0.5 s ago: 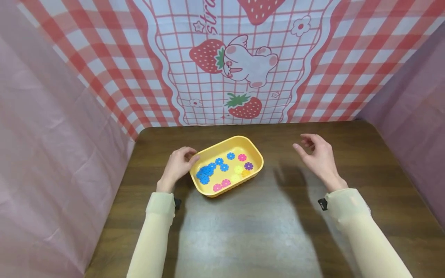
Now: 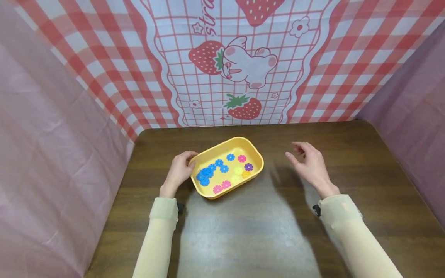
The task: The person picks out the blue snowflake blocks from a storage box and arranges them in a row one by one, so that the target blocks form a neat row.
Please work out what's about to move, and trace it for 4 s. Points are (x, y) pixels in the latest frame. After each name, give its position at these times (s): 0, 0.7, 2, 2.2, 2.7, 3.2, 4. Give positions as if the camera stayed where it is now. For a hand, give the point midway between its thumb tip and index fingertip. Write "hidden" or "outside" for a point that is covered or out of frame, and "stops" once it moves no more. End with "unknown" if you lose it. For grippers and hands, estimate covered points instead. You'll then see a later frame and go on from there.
yellow plastic storage box: (227, 167) (232, 173) (235, 188) stops
blue snowflake block: (224, 168) (224, 168) (224, 168) (224, 168) (232, 188) (232, 188) (234, 182)
left hand: (202, 158) (205, 164) (209, 179) stops
right hand: (293, 149) (276, 157) (240, 182) (237, 187) (235, 189) (236, 188) (237, 182)

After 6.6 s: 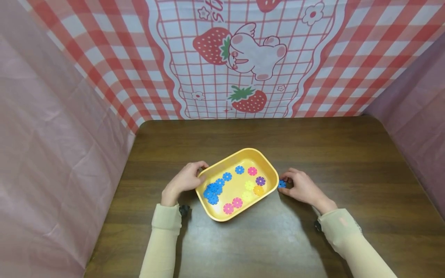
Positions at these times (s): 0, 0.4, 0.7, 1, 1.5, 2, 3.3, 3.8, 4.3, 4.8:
blue snowflake block: (239, 170) (239, 170) (239, 170) (239, 170) (239, 170) (239, 170) (240, 171) (240, 169) (245, 166) (260, 160)
right hand: (282, 184) (283, 182) (282, 168) (268, 163) (249, 164) (243, 169) (242, 170) (242, 170) (247, 166) (262, 161)

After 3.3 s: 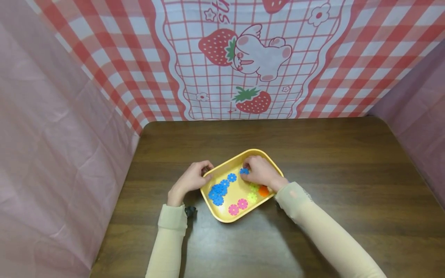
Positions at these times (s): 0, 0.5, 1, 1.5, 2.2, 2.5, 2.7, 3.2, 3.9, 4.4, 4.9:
blue snowflake block: (245, 171) (245, 170) (250, 167) (265, 161) (281, 161) (287, 162) (290, 164) (296, 172) (297, 180) (296, 183) (296, 184)
right hand: (246, 171) (247, 170) (252, 167) (267, 162) (282, 162) (288, 164) (291, 165) (298, 172) (298, 180) (297, 183) (297, 185)

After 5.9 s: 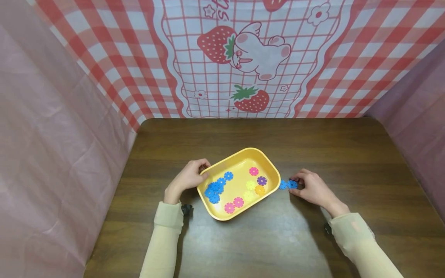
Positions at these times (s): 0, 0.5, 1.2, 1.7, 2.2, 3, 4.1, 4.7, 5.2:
blue snowflake block: (228, 176) (228, 176) (228, 176) (228, 176) (228, 176) (228, 176) (231, 178) (236, 176) (243, 175)
right hand: (294, 185) (294, 177) (278, 162) (263, 160) (248, 166) (234, 176) (233, 178) (237, 176) (244, 176)

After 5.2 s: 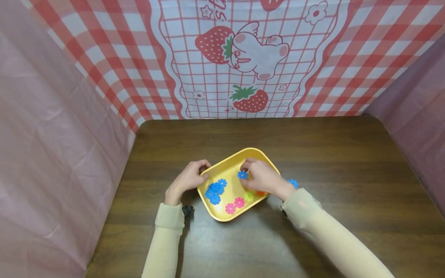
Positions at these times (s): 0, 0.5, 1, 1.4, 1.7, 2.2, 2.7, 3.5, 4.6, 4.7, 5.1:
blue snowflake block: (243, 175) (253, 172) (264, 168) (274, 166) (281, 166) (293, 169) (299, 174) (302, 180) stops
right hand: (244, 176) (254, 173) (265, 169) (275, 167) (281, 167) (294, 170) (301, 174) (304, 180) stops

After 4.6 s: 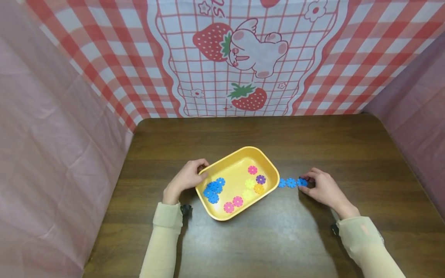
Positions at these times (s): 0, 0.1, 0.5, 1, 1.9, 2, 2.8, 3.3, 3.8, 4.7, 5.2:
right hand: (303, 182) (303, 182) (303, 182) (303, 182) (295, 170) (293, 169) (269, 163) (256, 161) (243, 164) (226, 174) (220, 180)

